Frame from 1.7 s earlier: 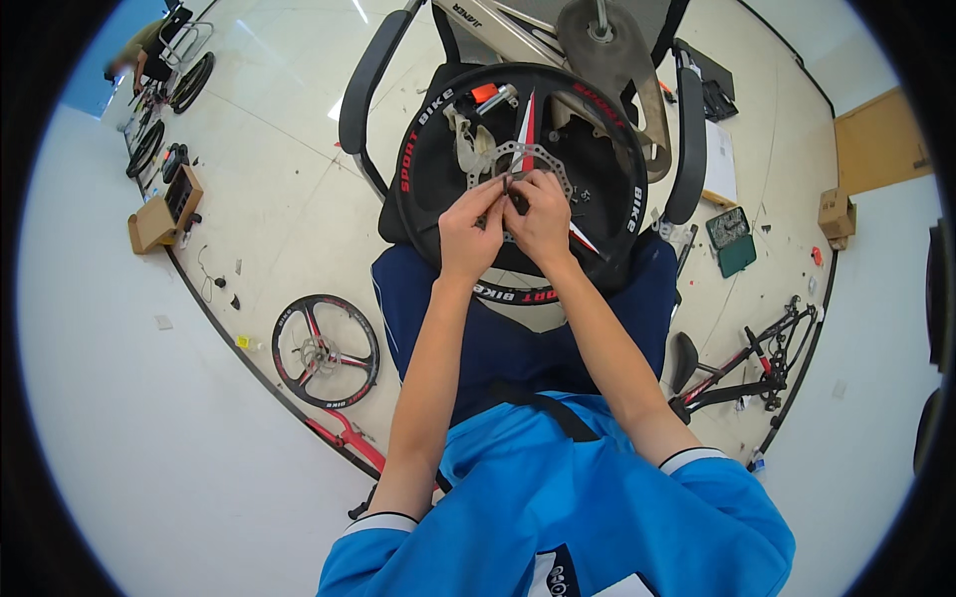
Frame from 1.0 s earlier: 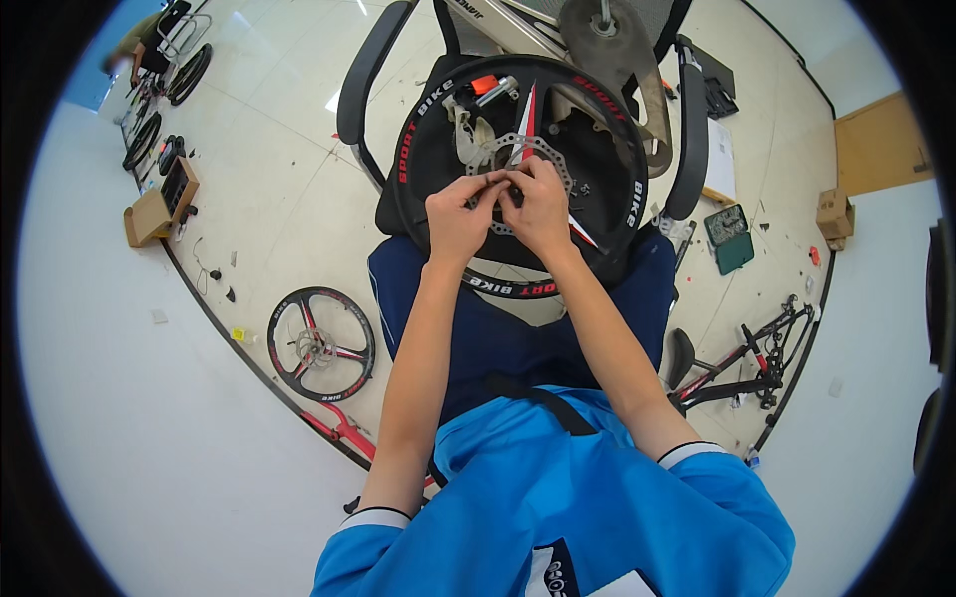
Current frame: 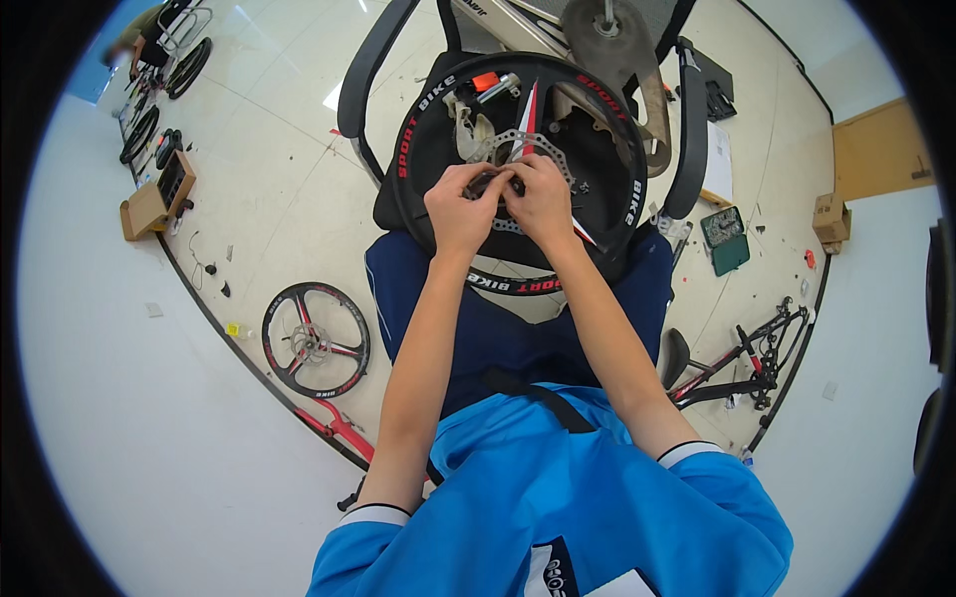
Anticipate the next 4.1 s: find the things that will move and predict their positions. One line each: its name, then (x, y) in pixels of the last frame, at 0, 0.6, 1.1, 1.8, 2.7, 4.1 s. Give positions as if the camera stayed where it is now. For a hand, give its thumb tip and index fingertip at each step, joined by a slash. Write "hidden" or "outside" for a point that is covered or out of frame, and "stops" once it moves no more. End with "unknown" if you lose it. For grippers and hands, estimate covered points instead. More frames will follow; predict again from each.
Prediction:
left hand: (501, 173)/(490, 166) (474, 220)/(466, 222) (544, 304)/(537, 299) (457, 187)/(462, 189) (476, 173)/(464, 167) (475, 174)/(469, 175)
right hand: (502, 181)/(504, 169) (580, 192)/(580, 187) (533, 280)/(528, 285) (572, 180)/(571, 185) (559, 176)/(564, 173) (561, 178)/(562, 179)

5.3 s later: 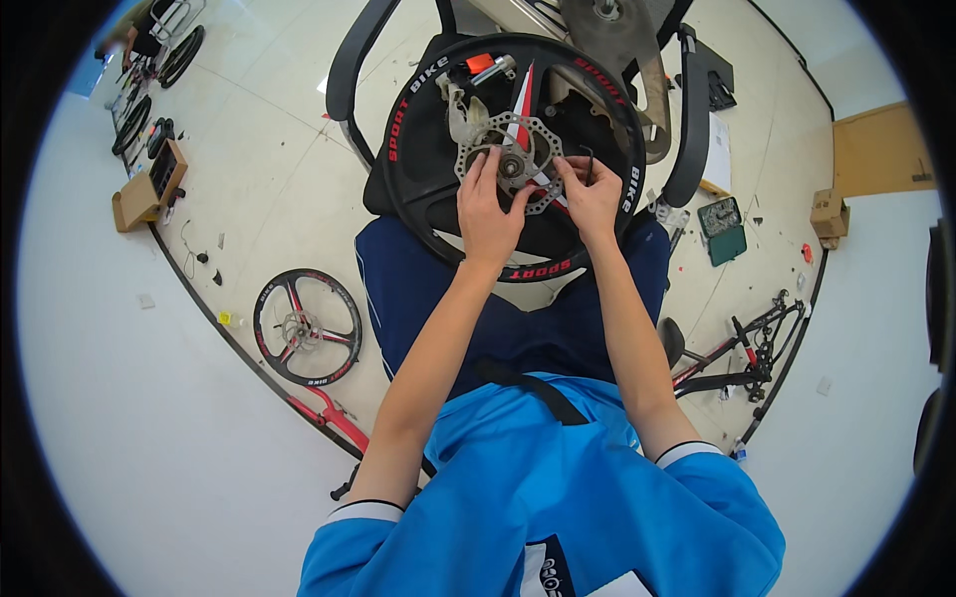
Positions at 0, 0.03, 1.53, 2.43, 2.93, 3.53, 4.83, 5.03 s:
black hex key: (590, 169) (590, 169) hidden hidden hidden hidden (583, 131) (569, 142)
left hand: (531, 188)/(498, 149) (530, 188)/(495, 149) (535, 187)/(498, 149) (535, 187)/(500, 149) (534, 187)/(500, 150) (529, 189)/(499, 150) (525, 164)/(520, 151) (527, 163)/(520, 150)
right hand: (558, 160)/(561, 163) (558, 160)/(560, 163) (581, 178)/(582, 161) (559, 148)/(554, 146) (539, 163)/(535, 153) (534, 156)/(534, 148) (568, 128)/(557, 149) (552, 137)/(544, 147)

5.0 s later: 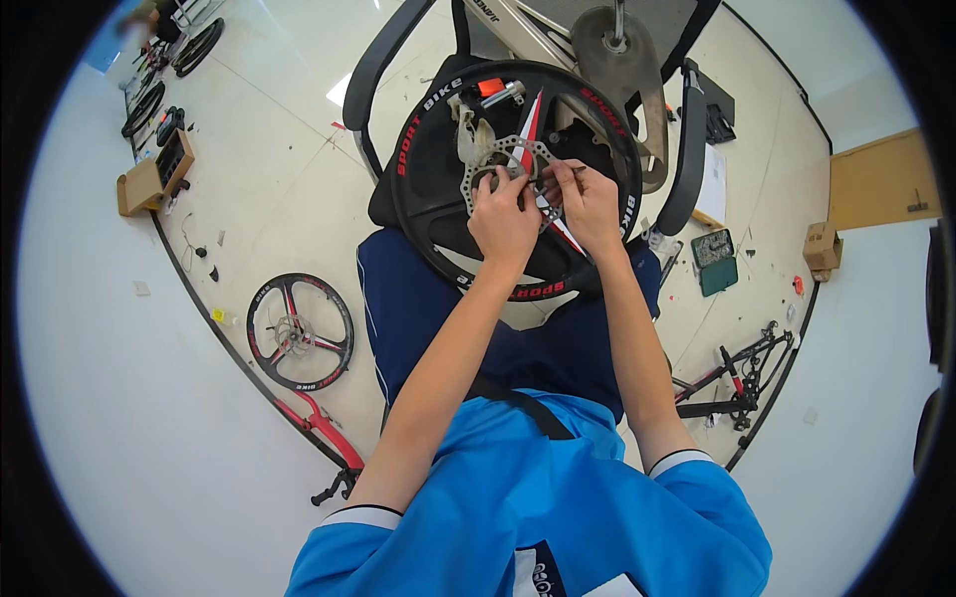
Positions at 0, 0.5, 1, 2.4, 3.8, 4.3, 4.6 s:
black hex key: (571, 169) hidden hidden hidden hidden (546, 183) (543, 185)
right hand: (554, 163)/(546, 172) (536, 194)/(532, 183) (533, 196)/(523, 177) (532, 186)/(538, 173) (535, 203)/(525, 186) (561, 180)/(557, 167) (560, 189)/(553, 176)

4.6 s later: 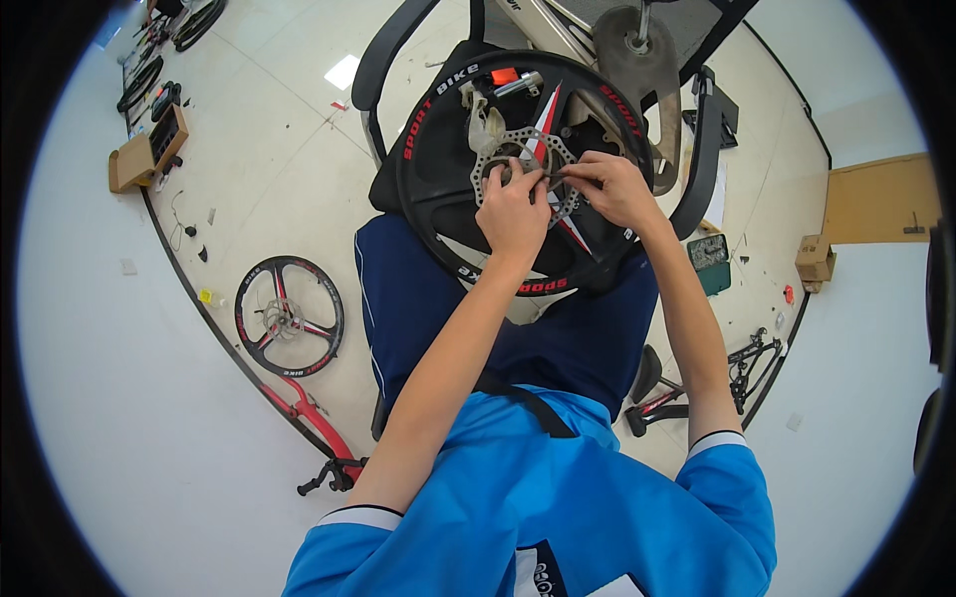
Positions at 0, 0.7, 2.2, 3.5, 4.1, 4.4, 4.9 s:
black hex key: (554, 179) (541, 171) hidden hidden (554, 203) (557, 205) (578, 217)
left hand: (544, 181)/(538, 168) (544, 181)/(535, 172) (526, 188)/(519, 169) (537, 226)/(532, 211) (533, 201)/(531, 190) stops
right hand: (571, 184)/(565, 171) (555, 165)/(550, 162) (598, 195)/(600, 189) (555, 202)/(554, 209) (542, 191)/(546, 198) (544, 193)/(547, 196) (561, 203)/(560, 207)

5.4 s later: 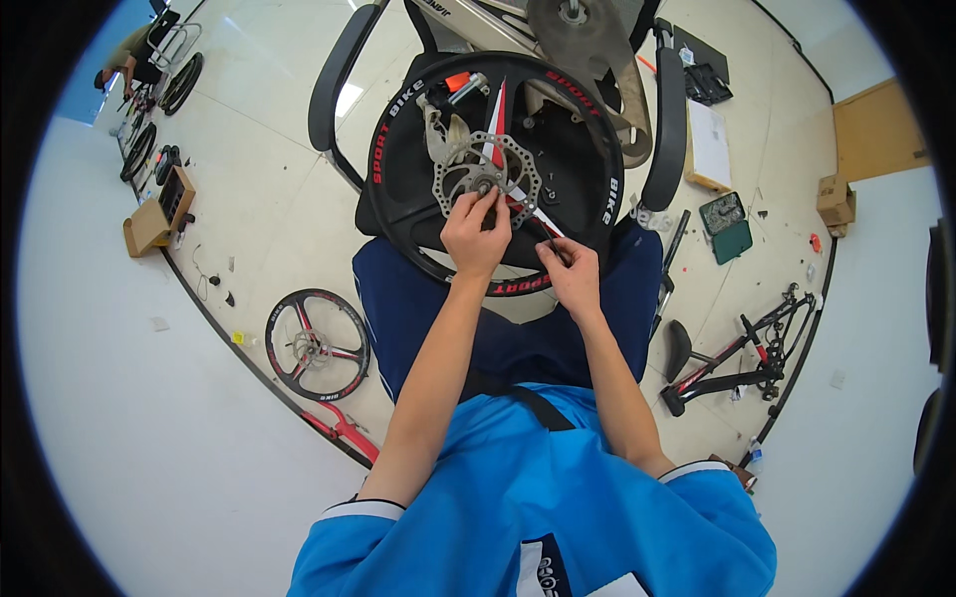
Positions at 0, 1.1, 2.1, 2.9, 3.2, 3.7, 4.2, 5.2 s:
black hex key: (560, 252) (551, 185) (534, 194) (522, 198) (522, 196) (526, 197) (530, 201) (511, 203)
right hand: (539, 246)/(542, 253) (533, 183)/(528, 183) (514, 199)/(512, 190) (511, 201)/(505, 189) (514, 203)/(505, 191) (511, 201)/(516, 191) (514, 202)/(503, 185) (503, 212)/(501, 196)

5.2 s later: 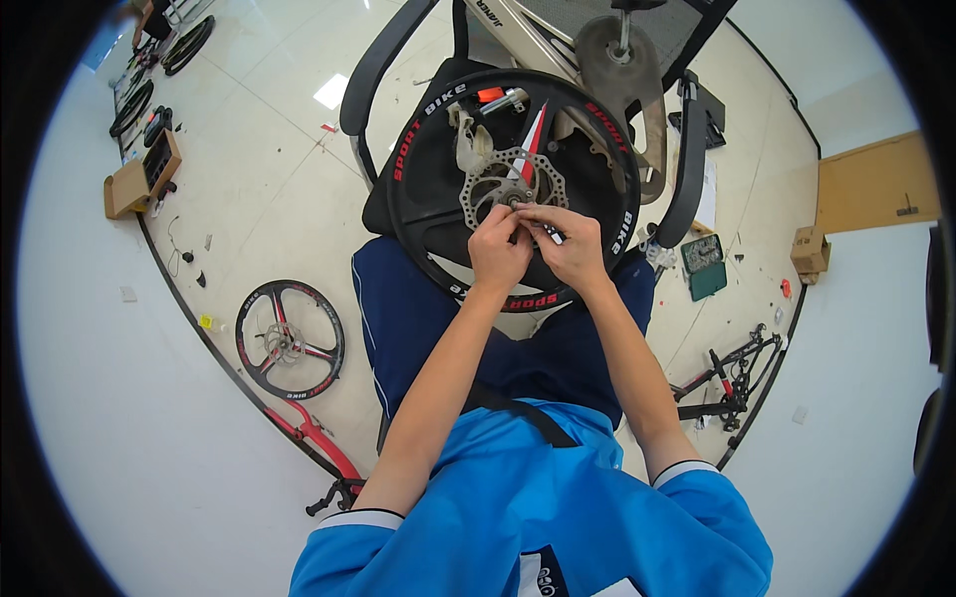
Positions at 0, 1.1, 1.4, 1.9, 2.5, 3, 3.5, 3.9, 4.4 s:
black hex key: (535, 221) (535, 207) (534, 200) (545, 221) (545, 207) (540, 194) (552, 229) (533, 244) (535, 249)
left hand: (524, 223)/(525, 216) (528, 217)/(530, 206) (530, 216)/(529, 202) (530, 225)/(524, 210) (528, 214)/(525, 206) (529, 216)/(525, 211) (527, 216)/(524, 211) (526, 216)/(523, 211) (481, 217)/(472, 217)
right hand: (525, 228)/(526, 212) (531, 221)/(533, 205) (536, 213)/(537, 203) (565, 225)/(559, 217) (564, 212)/(557, 205) (554, 191)/(552, 175) (567, 236)/(585, 237) (534, 254)/(545, 275) (523, 263)/(531, 276)

